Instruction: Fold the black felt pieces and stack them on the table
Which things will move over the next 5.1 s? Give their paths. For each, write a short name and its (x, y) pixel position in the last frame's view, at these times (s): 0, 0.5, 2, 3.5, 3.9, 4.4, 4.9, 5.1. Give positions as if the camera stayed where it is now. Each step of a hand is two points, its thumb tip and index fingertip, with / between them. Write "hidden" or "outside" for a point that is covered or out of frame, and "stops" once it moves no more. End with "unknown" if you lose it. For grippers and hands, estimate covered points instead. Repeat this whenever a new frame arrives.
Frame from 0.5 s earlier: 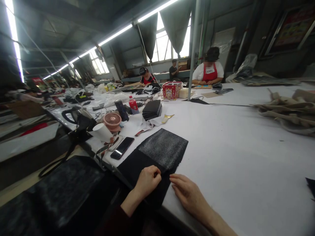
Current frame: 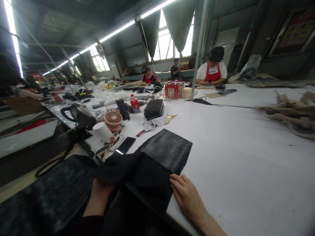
black felt piece: (144, 178) (145, 177) (230, 221) (224, 210) (226, 214) (233, 227) stops
right hand: (175, 186)/(167, 182) (197, 179)/(187, 179) (232, 188)/(226, 181) (230, 190)/(222, 180) (230, 190)/(222, 182) (236, 197)/(228, 186) (237, 199)/(230, 188) (242, 203)/(233, 193)

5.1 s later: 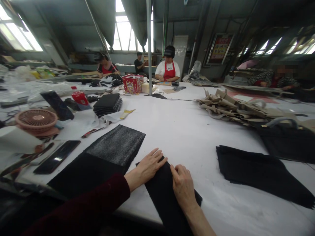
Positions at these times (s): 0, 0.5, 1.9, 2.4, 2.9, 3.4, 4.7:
black felt piece: (165, 194) (167, 198) (174, 201) (175, 199) (177, 202) (178, 198) (206, 193)
left hand: (160, 166)/(168, 159) (162, 169)/(171, 163) (170, 181)/(185, 179) (175, 188)/(191, 187) (179, 193)/(196, 192) (181, 195)/(198, 194) (192, 181)/(193, 177)
right hand: (174, 172)/(170, 167) (181, 181)/(175, 173) (198, 202)/(192, 190) (203, 206)/(196, 195) (207, 210)/(200, 199) (209, 215)/(201, 200) (219, 205)/(210, 192)

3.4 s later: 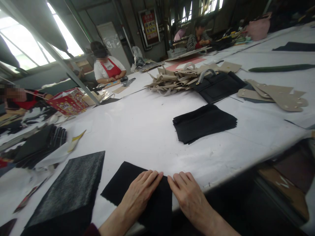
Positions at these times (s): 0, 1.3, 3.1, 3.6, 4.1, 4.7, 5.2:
black felt piece: (144, 195) (166, 172) (205, 122) stops
black felt piece: (57, 224) hidden outside hidden hidden (152, 186) (147, 188)
left hand: (152, 187)/(164, 174) (153, 169)/(155, 164) (61, 230)/(70, 227) unknown
right hand: (176, 186)/(167, 178) (180, 173)/(172, 166) (83, 223)/(70, 233) (85, 220)/(72, 228) (87, 192)/(88, 200) (134, 167)/(133, 166) (131, 163)/(129, 163)

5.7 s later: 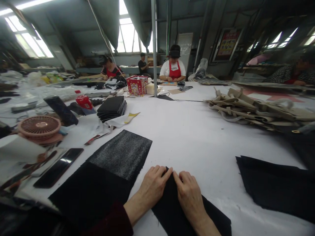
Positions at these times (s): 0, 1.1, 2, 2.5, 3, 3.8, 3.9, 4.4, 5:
black felt piece: (177, 210) (173, 204) (176, 210) (179, 213) (180, 217) (183, 219) (183, 219) (184, 220) (187, 224)
left hand: (165, 178)/(173, 170) (165, 176)/(171, 168) (163, 177)/(171, 168) (163, 178)/(173, 169) (165, 181)/(177, 172) (173, 186)/(183, 180) (173, 187)/(185, 181) (178, 192)/(193, 187) (186, 201)/(204, 198)
right hand: (179, 180)/(173, 171) (178, 181)/(172, 172) (177, 178)/(172, 171) (184, 183)/(176, 175) (188, 189)/(181, 182) (200, 200)/(191, 193) (201, 201)/(193, 195) (212, 212)/(201, 202) (219, 219)/(208, 209)

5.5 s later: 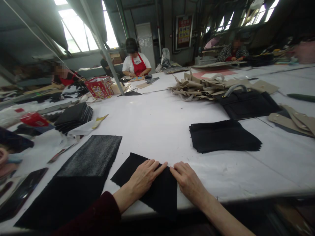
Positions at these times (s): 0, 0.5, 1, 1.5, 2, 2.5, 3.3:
right hand: (176, 173)/(169, 171) (179, 174)/(172, 171) (178, 176)/(171, 168) (180, 175)/(173, 167) (184, 178)/(176, 169) (179, 178)/(172, 167) (174, 177)/(170, 166)

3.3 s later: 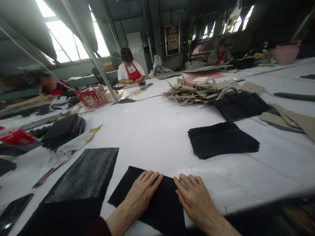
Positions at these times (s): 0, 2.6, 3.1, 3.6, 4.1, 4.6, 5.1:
black felt piece: (152, 199) (184, 139) stops
black felt piece: (62, 218) outside outside outside (111, 217) (150, 200) (145, 196)
left hand: (150, 188)/(164, 176) (80, 217)/(84, 220) (73, 218)/(77, 218) unknown
right hand: (178, 189)/(172, 178) (156, 173)/(158, 168) (91, 216)/(81, 221) (93, 216)/(84, 219) (123, 177)/(119, 188) (149, 173)/(149, 171) (148, 166)/(145, 166)

